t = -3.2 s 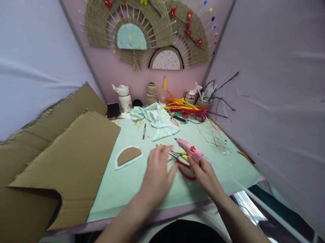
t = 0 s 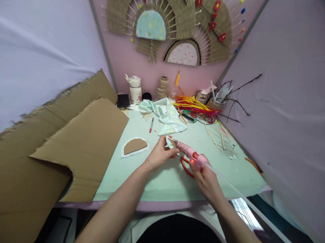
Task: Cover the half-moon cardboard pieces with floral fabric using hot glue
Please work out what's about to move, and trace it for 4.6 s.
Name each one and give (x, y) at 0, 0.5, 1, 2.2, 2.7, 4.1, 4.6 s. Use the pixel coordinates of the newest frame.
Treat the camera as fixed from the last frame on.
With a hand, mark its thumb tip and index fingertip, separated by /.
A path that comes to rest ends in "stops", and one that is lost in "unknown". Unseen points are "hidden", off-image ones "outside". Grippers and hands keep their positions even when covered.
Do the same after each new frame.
pink hot glue gun: hidden (193, 153) hidden (228, 142) stops
half-moon cardboard with floral fabric: (171, 143) (171, 143) (173, 142) (184, 158) (185, 159) (183, 148) (183, 152)
left hand: (180, 149)/(174, 138) (179, 151)/(171, 136) (176, 142)/(171, 135) (180, 157)/(185, 143) (180, 158)/(186, 145) (180, 147)/(183, 144) (183, 151)/(183, 151)

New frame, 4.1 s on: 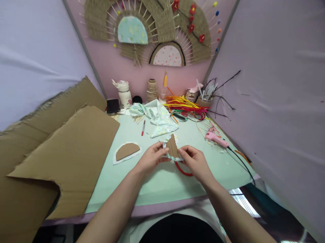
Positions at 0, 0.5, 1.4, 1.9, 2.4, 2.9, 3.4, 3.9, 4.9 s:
half-moon cardboard with floral fabric: (173, 148) (174, 152) (175, 157) (174, 154) (172, 152) (172, 146) (175, 152) (168, 148) (165, 148)
left hand: (170, 148)/(173, 145) (173, 151)/(174, 151) (176, 156)/(174, 159) (174, 153)/(174, 153) (173, 151)/(173, 152) (169, 147)/(171, 147) (170, 152)/(174, 150) (168, 146)/(170, 142) (173, 157)/(169, 136)
right hand: (178, 149)/(179, 155) (179, 145)/(177, 151) (180, 142)/(180, 149) (178, 147)/(177, 153) (176, 154)/(178, 161) (174, 152)/(174, 156) (178, 147)/(177, 148) (178, 144)/(173, 144) (175, 153)/(172, 142)

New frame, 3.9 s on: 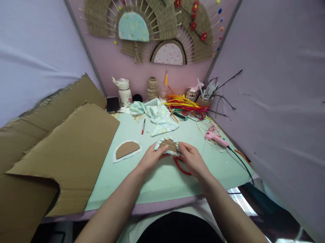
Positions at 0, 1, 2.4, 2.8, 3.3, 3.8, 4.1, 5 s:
pink hot glue gun: (214, 137) (214, 137) (214, 137) (214, 137) (214, 137) (214, 137) (213, 136) (202, 139)
half-moon cardboard with floral fabric: (168, 146) (165, 147) (168, 149) (170, 150) (169, 149) (153, 136) (154, 137) (158, 140)
left hand: (168, 145)/(170, 141) (173, 155)/(170, 135) (177, 159)/(173, 139) (179, 159)/(173, 140) (176, 158)/(171, 139) (161, 142)/(152, 127) (162, 143)/(154, 129) (167, 145)/(157, 132)
right hand: (178, 143)/(174, 143) (175, 152)/(172, 141) (177, 145)/(176, 147) (176, 147)/(174, 144) (181, 144)/(179, 145) (197, 148)/(196, 144) (216, 140)/(217, 136) (201, 144)/(202, 154)

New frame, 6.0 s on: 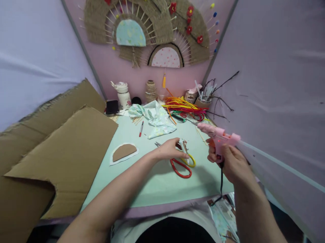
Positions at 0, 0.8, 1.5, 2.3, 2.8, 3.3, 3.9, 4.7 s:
pink hot glue gun: (219, 136) (210, 146) (170, 152) (172, 152) (172, 152) (173, 152) (173, 153) (199, 142)
half-moon cardboard with floral fabric: (183, 147) (167, 137) (152, 149) stops
left hand: (190, 158)/(188, 146) (176, 143)/(170, 129) (160, 154)/(152, 140) (161, 153)/(152, 140) (161, 153)/(152, 140) (162, 153)/(153, 140) (161, 154)/(153, 140) (159, 152)/(152, 140)
right hand: (220, 142)/(210, 144) (209, 153)/(200, 161) (174, 159)/(177, 171) (176, 158)/(177, 170) (176, 159)/(178, 171) (176, 159)/(178, 171) (176, 159)/(178, 172) (201, 147)/(194, 155)

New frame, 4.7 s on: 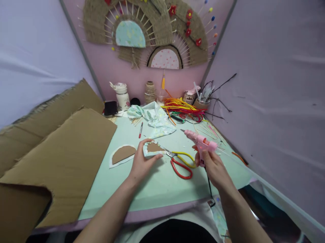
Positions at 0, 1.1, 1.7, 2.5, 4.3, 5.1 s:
pink hot glue gun: (201, 142) (214, 142) (214, 142) (214, 142) hidden (178, 155)
half-moon cardboard with floral fabric: (154, 148) (159, 154) stops
left hand: (161, 153)/(153, 141) (164, 167)/(158, 143) (165, 168)/(160, 145) (166, 166)/(160, 144) (164, 160)/(161, 146) (166, 160)/(160, 147)
right hand: (203, 148)/(195, 156) (176, 155)/(166, 145) (176, 160)/(166, 150) (180, 160)/(171, 148) unknown

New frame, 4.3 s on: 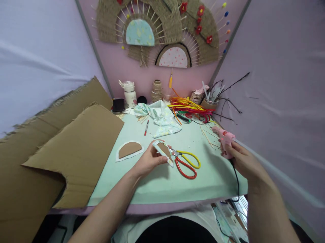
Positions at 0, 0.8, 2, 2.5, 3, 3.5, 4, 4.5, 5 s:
pink hot glue gun: hidden (182, 153) (183, 154) (184, 154) (184, 154) (185, 155) (224, 138) (223, 142) (223, 142)
half-moon cardboard with floral fabric: (164, 151) (165, 151) (165, 151) (166, 152) (166, 152) (166, 152) (163, 147) (165, 157) (167, 163)
left hand: (169, 158)/(166, 144) (170, 157)/(164, 144) (171, 158)/(165, 144) (171, 159)/(165, 143) (172, 159)/(165, 144) (171, 159)/(165, 144) (165, 152)/(164, 140) (159, 161)/(169, 142) (161, 167)/(171, 145)

